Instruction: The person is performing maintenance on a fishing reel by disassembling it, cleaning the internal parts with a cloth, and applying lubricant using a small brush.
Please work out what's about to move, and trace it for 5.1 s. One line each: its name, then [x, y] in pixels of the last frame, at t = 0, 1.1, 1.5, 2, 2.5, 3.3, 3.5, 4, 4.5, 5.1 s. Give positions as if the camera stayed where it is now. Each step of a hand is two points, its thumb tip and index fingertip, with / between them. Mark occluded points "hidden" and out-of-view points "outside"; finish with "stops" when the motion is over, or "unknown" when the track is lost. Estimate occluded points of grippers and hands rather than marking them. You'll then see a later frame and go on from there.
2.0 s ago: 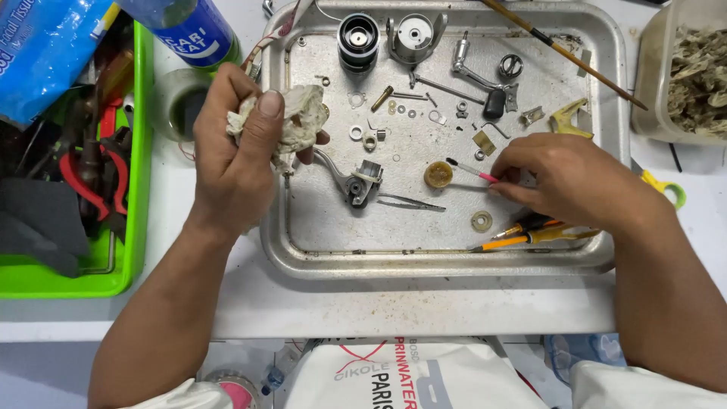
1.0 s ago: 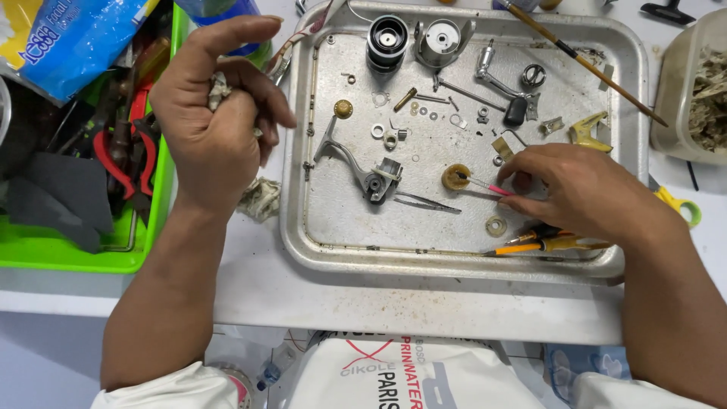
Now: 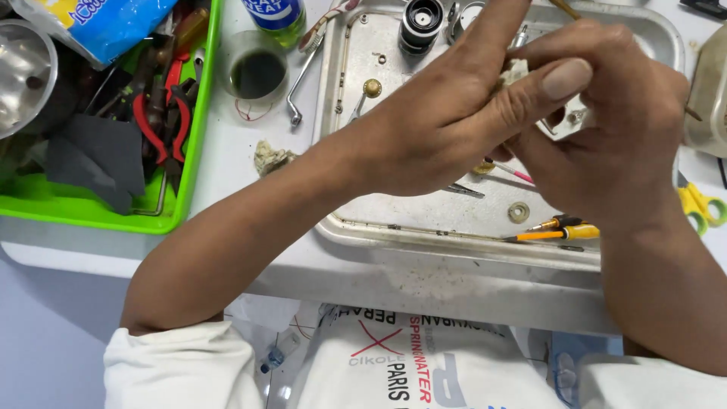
crumpled dirty tissue: [517, 75] [541, 110] [595, 106] [396, 89] [340, 82] [299, 71] [294, 66] [298, 72] [291, 67] [296, 82]
yellow and black screwdrivers: [557, 231] [557, 231] [557, 231] [574, 227] [573, 228] [671, 188] [647, 191] [637, 185] [634, 197] [630, 203]
right hand: [521, 81]/[532, 61] [528, 121]/[543, 100] [574, 109]/[610, 89] [584, 245]/[574, 211] [590, 249]/[577, 215] [650, 187]/[680, 172] [623, 197]/[663, 180] [612, 196]/[658, 190] [610, 189]/[678, 186] [524, 195]/[536, 174]

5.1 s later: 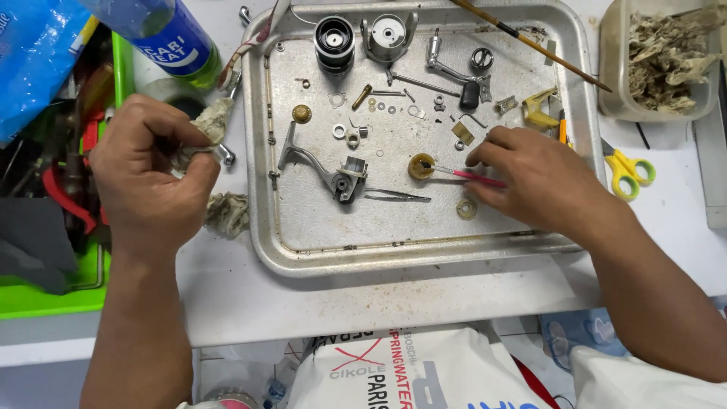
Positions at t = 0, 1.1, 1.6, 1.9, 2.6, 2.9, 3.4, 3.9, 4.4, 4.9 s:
crumpled dirty tissue: [207, 127] [211, 139] [216, 124] [209, 128] [186, 120] [194, 146] [187, 145] [194, 149] [203, 163] [189, 168]
silver fishing reel body: [338, 180] [338, 180] [338, 180] [338, 180] [338, 180] [338, 180] [338, 180] [338, 180] [323, 177] [311, 164]
small brass plate: [462, 133] [461, 128] [489, 124] [520, 122] [511, 153] stops
yellowish forked reel cover: [540, 110] [540, 110] [540, 110] [540, 110] [540, 110] [532, 110] [527, 109] [520, 108] stops
left hand: [198, 149]/[194, 150] [214, 146]/[226, 132] [224, 137]/[226, 115] [205, 140]/[216, 119] [181, 127]/[188, 105] [186, 147]/[209, 125] [183, 160]/[217, 125] [191, 165]/[216, 130] [215, 183]/[214, 136] [226, 154]/[216, 119]
right hand: [467, 190]/[474, 167] [468, 138]/[462, 128] [497, 133]/[502, 122] [528, 131]/[534, 123] [531, 113]/[551, 124] [546, 100]/[540, 91] [452, 124]/[433, 105] [399, 127]/[362, 106] [322, 188]/[336, 157] [303, 179]/[333, 165]

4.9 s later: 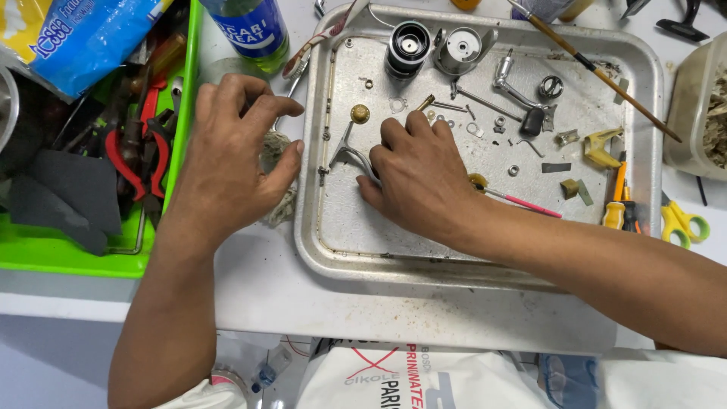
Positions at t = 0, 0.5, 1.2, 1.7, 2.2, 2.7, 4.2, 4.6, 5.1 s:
silver fishing reel body: [363, 165] [367, 160] [465, 115] [495, 130] [481, 151] [465, 144] [379, 137] [349, 123] [347, 133]
left hand: [296, 144]/[294, 108] [298, 132]/[297, 110] [324, 137]/[323, 132] [376, 176]/[392, 156] [433, 152]/[457, 134] [425, 162]/[423, 122] [369, 96]/[377, 99] [352, 73]/[357, 81] [362, 91]/[362, 93]
right hand: [358, 179]/[389, 170] [365, 166]/[389, 171] [460, 127]/[454, 130] [553, 135]/[539, 124] [540, 153]/[522, 143] [477, 145]/[467, 140] [569, 69]/[574, 72] [583, 106]/[585, 102] [573, 127]/[577, 113]

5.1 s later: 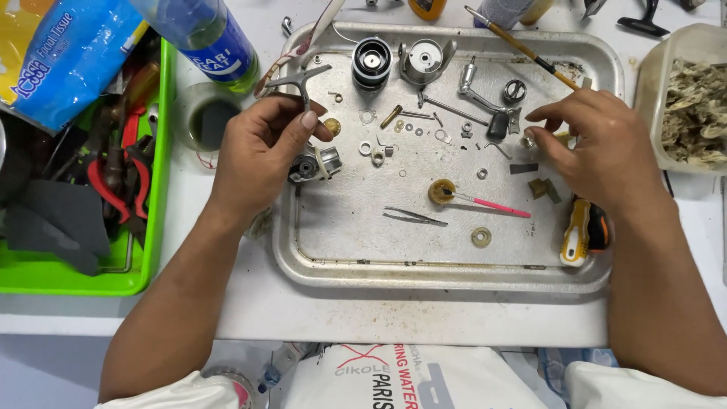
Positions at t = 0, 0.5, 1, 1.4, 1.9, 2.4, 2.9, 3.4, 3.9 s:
silver fishing reel body: [310, 153] [301, 152] [299, 152] [301, 150] [301, 153] [295, 162] [298, 164] [246, 147] [98, 147]
left hand: [316, 117]/[319, 117] [301, 111]/[308, 110] [300, 110]/[306, 112] [299, 109]/[309, 105] [297, 116]/[302, 109] [290, 125]/[296, 119] [293, 126]/[299, 117] [232, 106]/[244, 93] [14, 100]/[43, 74]
right hand: [532, 132]/[535, 119] [509, 167]/[506, 151] [502, 157]/[495, 133] [538, 141]/[530, 117] [551, 132]/[557, 119] [555, 138]/[561, 114] [577, 150]/[581, 148] [603, 122]/[605, 118] [576, 110]/[587, 100]

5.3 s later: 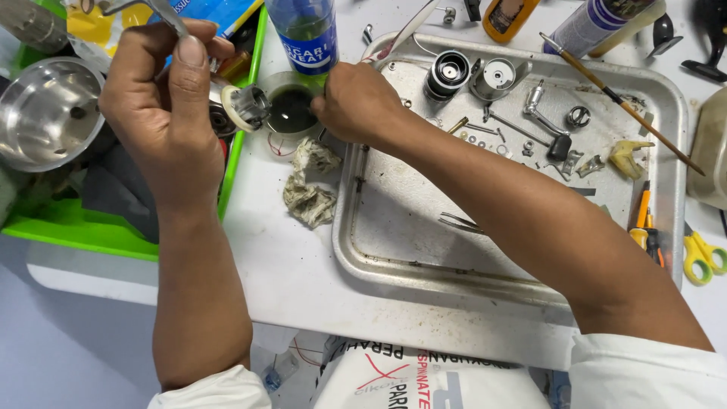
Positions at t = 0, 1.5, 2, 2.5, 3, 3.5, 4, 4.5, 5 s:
silver fishing reel body: [227, 102] [252, 110] [261, 111] [266, 112] [317, 151] [393, 201] [389, 203] stops
clear plastic cup of dark solvent: [291, 107] [442, 207] [445, 228] [455, 255] [455, 244] [452, 226] [461, 215] [456, 214] [453, 215]
left hand: [190, 45]/[208, 37] [220, 55]/[233, 48] [231, 56]/[242, 47] [235, 59]/[246, 50] [315, 105]/[326, 108] [431, 203]/[408, 200] [435, 201]/[406, 196] [431, 191]/[401, 191] [430, 188]/[396, 191]
right hand: [316, 99]/[329, 111] [480, 192]/[503, 221] [474, 225]/[511, 256] [492, 241]/[532, 266] [492, 225]/[527, 251] [485, 206]/[525, 239] [481, 196]/[517, 192] [484, 214]/[493, 170] [464, 223]/[479, 179]

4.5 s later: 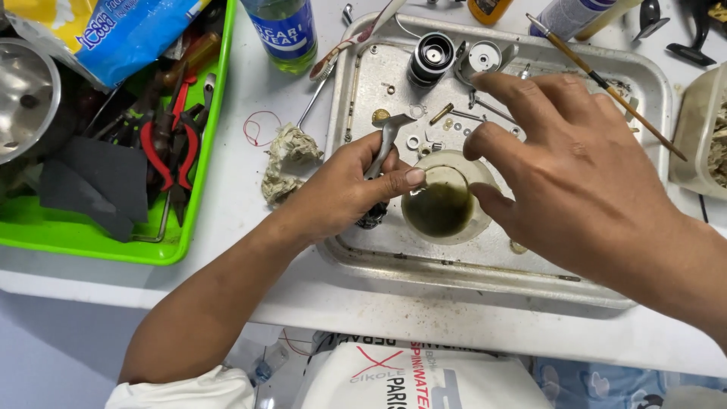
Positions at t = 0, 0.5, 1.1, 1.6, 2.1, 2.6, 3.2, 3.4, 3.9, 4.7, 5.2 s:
silver fishing reel body: [374, 185] [373, 186] [372, 185] [373, 184] [373, 184] [372, 181] [362, 169] [345, 156] [308, 126] [235, 67] [212, 50]
clear plastic cup of dark solvent: [448, 198] [444, 199] [445, 196] [446, 198] [447, 198] [446, 194] [437, 179] [418, 166] [382, 145] [294, 99] [271, 90]
left hand: [421, 175]/[389, 174] [420, 171]/[385, 175] [420, 173]/[384, 176] [421, 173]/[384, 176] [422, 174]/[383, 176] [419, 170]/[379, 171] [410, 154]/[371, 160] [394, 143]/[356, 147] [353, 116]/[326, 118] [251, 70]/[240, 84] [227, 61]/[212, 63]
right hand: [476, 198]/[486, 151] [455, 208]/[470, 161] [471, 166]/[470, 139] [471, 190]/[476, 185] [469, 189]/[483, 188] [469, 178]/[479, 167] [463, 167]/[463, 159] [453, 156]/[458, 150] [436, 128]/[448, 127] [457, 140]/[470, 140] [492, 156]/[499, 155]

